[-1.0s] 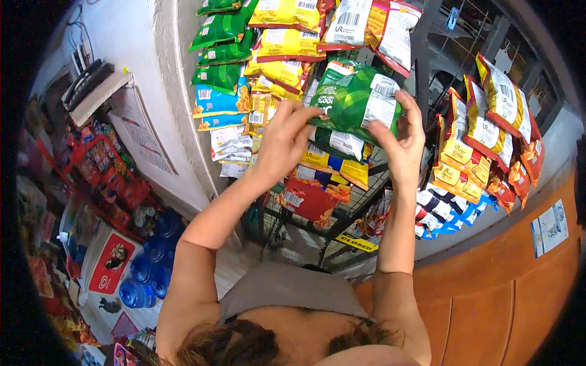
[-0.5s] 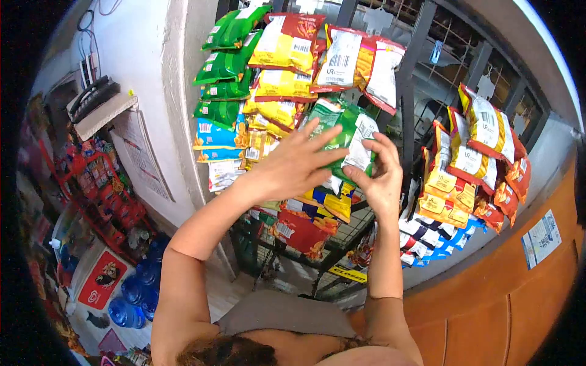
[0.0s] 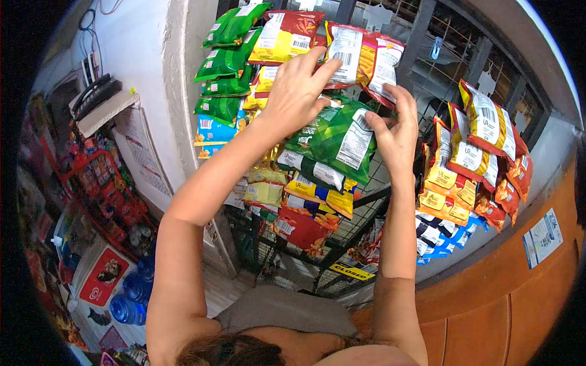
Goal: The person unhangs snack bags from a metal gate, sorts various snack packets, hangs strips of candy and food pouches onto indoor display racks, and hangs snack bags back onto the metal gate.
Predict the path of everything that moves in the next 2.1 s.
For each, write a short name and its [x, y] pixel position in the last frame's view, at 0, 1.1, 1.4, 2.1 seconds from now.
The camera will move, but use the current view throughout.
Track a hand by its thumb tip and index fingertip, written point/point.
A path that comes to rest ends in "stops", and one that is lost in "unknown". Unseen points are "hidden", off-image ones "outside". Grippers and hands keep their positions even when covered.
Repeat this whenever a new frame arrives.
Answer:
green snack bag: [337, 135] [345, 140] [343, 136] [337, 149]
left hand: [323, 91]/[334, 64] [319, 141]/[324, 116] [320, 146]/[321, 111] [307, 175]/[296, 119]
right hand: [373, 117]/[387, 90] [374, 128]/[386, 114] [369, 123]/[381, 109] [355, 192]/[365, 174]

